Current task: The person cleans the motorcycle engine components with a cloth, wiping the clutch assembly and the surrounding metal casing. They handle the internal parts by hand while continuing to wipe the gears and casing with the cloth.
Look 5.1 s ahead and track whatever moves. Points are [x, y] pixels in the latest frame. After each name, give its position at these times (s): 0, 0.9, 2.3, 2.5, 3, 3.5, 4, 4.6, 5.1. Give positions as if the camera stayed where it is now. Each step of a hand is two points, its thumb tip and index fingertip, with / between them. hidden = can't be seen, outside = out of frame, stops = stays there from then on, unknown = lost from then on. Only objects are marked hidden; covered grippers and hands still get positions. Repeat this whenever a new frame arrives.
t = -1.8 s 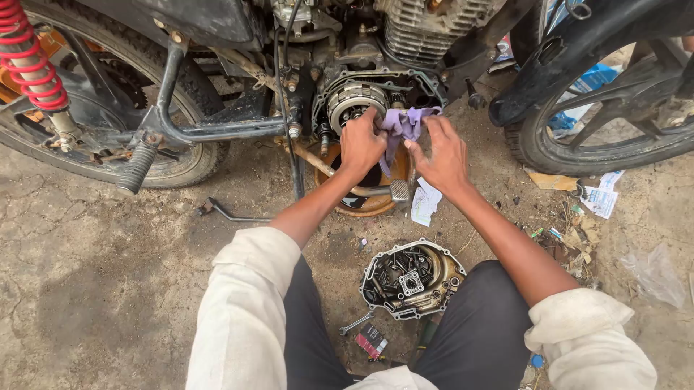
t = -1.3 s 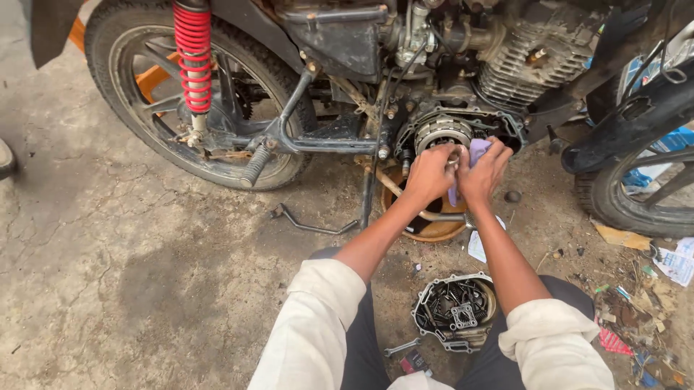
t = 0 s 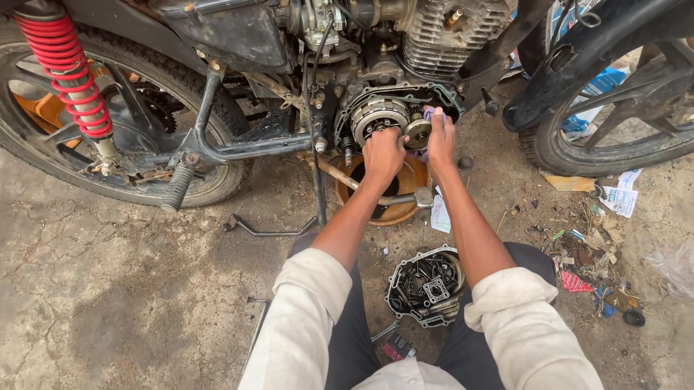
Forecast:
purple cloth: [432, 117] [421, 159] [424, 166] [420, 163] [447, 176] [431, 173] [434, 169] [448, 164] [432, 165]
left hand: [405, 134]/[397, 141] [405, 128]/[395, 135] [424, 185]/[431, 135] [424, 174]/[422, 143] [438, 204]/[445, 147] [432, 191]/[418, 172] [423, 182]/[413, 176] [439, 173]/[426, 173] [414, 167]/[412, 161]
right hand: [440, 108]/[427, 111] [441, 124]/[427, 131] [426, 141]/[426, 135] [420, 150]/[416, 145] [457, 161]/[461, 157] [440, 175]/[432, 159] [435, 180]/[428, 160] [440, 175]/[455, 150] [428, 167]/[431, 158]

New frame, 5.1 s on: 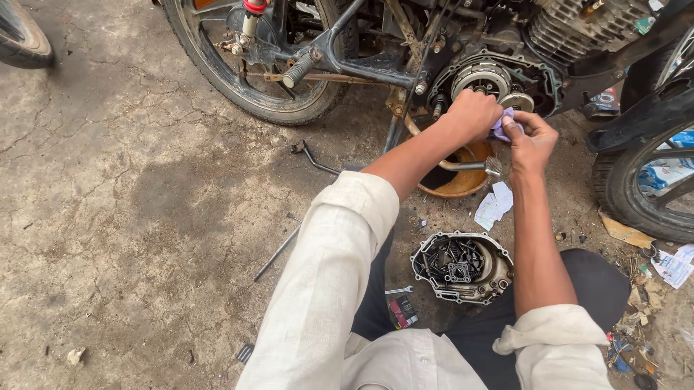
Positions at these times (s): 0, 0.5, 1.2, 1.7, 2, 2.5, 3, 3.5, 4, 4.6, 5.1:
purple cloth: [505, 124] [514, 113] [496, 100] [508, 99] [492, 95] [473, 137] [489, 139] [501, 131] [506, 93] [475, 132] [506, 107]
left hand: [485, 124]/[485, 119] [475, 104]/[487, 89] [478, 101]/[496, 78] [481, 115]/[491, 102] [476, 120]/[481, 114] [466, 139]/[470, 124] [477, 141]/[476, 124] [474, 139]/[472, 128] [470, 141]/[467, 127] [467, 138]/[468, 124] [483, 109]/[477, 107]
right hand: [503, 120]/[509, 112] [539, 116]/[542, 112] [496, 115]/[503, 98] [500, 113]/[507, 95] [486, 124]/[491, 104] [483, 148]/[482, 135] [514, 131]/[508, 122] [557, 95]/[519, 99] [495, 99]/[504, 86] [526, 99]/[518, 104] [528, 101]/[512, 105]

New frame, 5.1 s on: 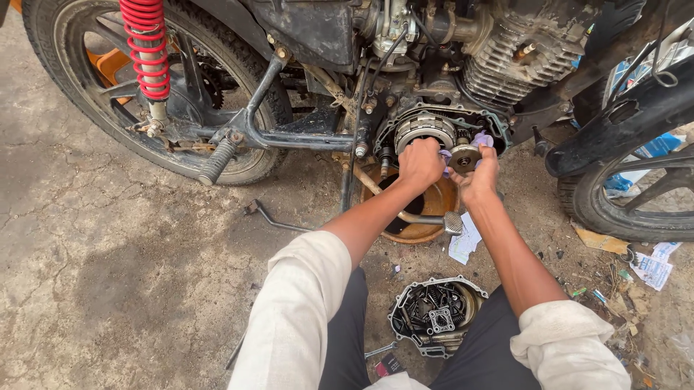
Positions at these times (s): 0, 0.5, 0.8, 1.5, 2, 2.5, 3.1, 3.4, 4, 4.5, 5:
purple cloth: [464, 152] [461, 136] [462, 134] [468, 146] [470, 141] [479, 139] [487, 139] [488, 135] [492, 145] [494, 145] [482, 159]
left hand: [439, 158]/[434, 156] [442, 142]/[435, 139] [444, 120]/[438, 122] [458, 126]/[453, 126] [455, 150]/[463, 131] [456, 171]/[470, 120] [467, 172]/[485, 126] [470, 180]/[486, 125] [476, 159]/[483, 139] [473, 150]/[477, 135] [450, 153]/[453, 138]
right hand: [486, 142]/[470, 146] [449, 144]/[457, 133] [445, 151]/[458, 131] [454, 153]/[470, 141] [463, 152]/[476, 120] [464, 144]/[470, 134] [460, 159]/[476, 140] [464, 164]/[483, 139] [471, 175]/[490, 149] [469, 169]/[486, 144] [472, 165]/[460, 159]

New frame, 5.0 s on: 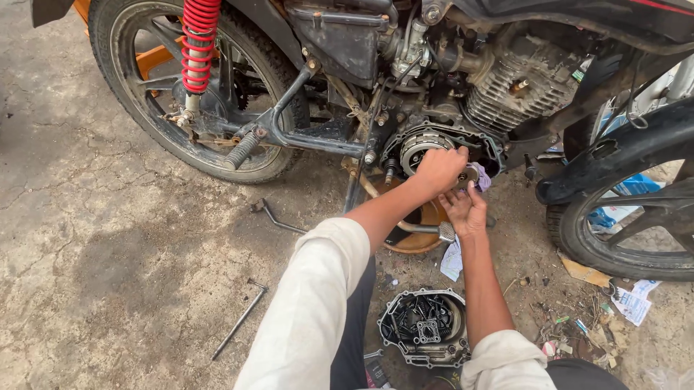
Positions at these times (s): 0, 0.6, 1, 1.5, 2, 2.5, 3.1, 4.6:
purple cloth: [480, 177] [444, 181] [454, 185] [431, 180] [431, 186] [415, 219] [420, 209] [426, 189]
left hand: [451, 168]/[455, 155] [427, 185]/[427, 175] [419, 185]/[420, 184] [415, 189]/[418, 181] [415, 169]/[419, 163] [400, 196]/[407, 191] [403, 203]/[407, 198] [414, 178]/[418, 186]
right hand: [470, 182]/[460, 176] [448, 180]/[444, 187] [452, 190]/[454, 191] [436, 192]/[429, 185] [433, 218]/[435, 220] [418, 226]/[405, 223] [421, 210]/[421, 203] [428, 206]/[435, 203]

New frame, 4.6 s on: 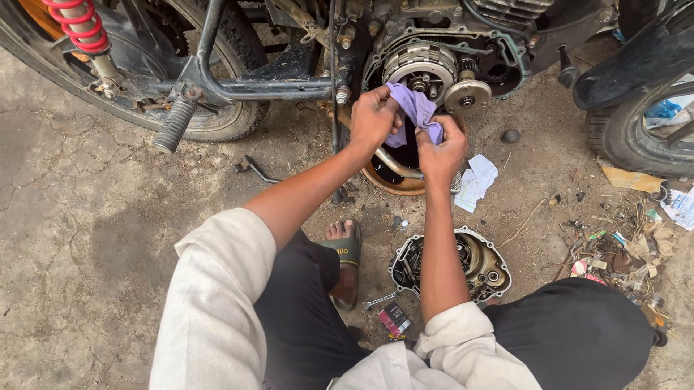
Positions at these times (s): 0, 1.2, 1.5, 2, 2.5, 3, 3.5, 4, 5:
purple cloth: [413, 109] [421, 99] [425, 99] [433, 100] [435, 103] [437, 102] [437, 102] [437, 126] [426, 98]
left hand: [396, 98]/[403, 106] [417, 127]/[408, 81] [442, 111]/[432, 116] [408, 128]/[418, 103] [434, 127]/[429, 91] [432, 136]/[434, 98] [420, 121]/[403, 114] [424, 135]/[421, 127] [406, 126]/[418, 72]
right hand: [418, 130]/[427, 124] [423, 128]/[432, 116] [426, 124]/[433, 111] [432, 117]/[440, 109] [431, 122]/[437, 115] [436, 119]/[438, 112] [435, 116]/[437, 108] [443, 118]/[444, 116] [443, 114]/[436, 116]

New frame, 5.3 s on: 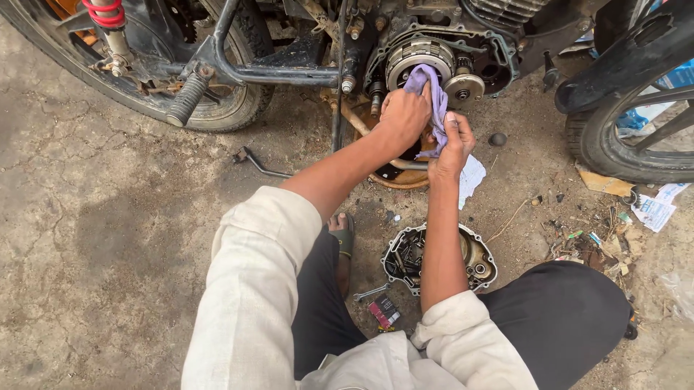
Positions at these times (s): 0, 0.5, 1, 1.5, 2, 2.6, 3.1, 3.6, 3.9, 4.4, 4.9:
purple cloth: [433, 95] [434, 97] [435, 100] [430, 108] [424, 99] [427, 101] [424, 103] [423, 107] [429, 120] [441, 108] [448, 106]
left hand: [421, 133]/[425, 79] [402, 104]/[416, 67] [412, 107]/[412, 84] [404, 121]/[401, 101] [394, 104]/[405, 69] [382, 112]/[387, 96] [376, 115]/[395, 82] [377, 124]/[380, 113] [394, 145]/[398, 120] [426, 116]/[422, 85] [454, 117]/[428, 71]
right hand: [450, 114]/[443, 116] [449, 113]/[442, 115] [448, 115]/[441, 117] [448, 111]/[441, 113] [442, 111]/[436, 112] [452, 114]/[443, 114] [447, 114]/[439, 114] [450, 115]/[443, 115] [464, 114]/[455, 115] [462, 117]/[452, 118] [474, 119]/[463, 121]

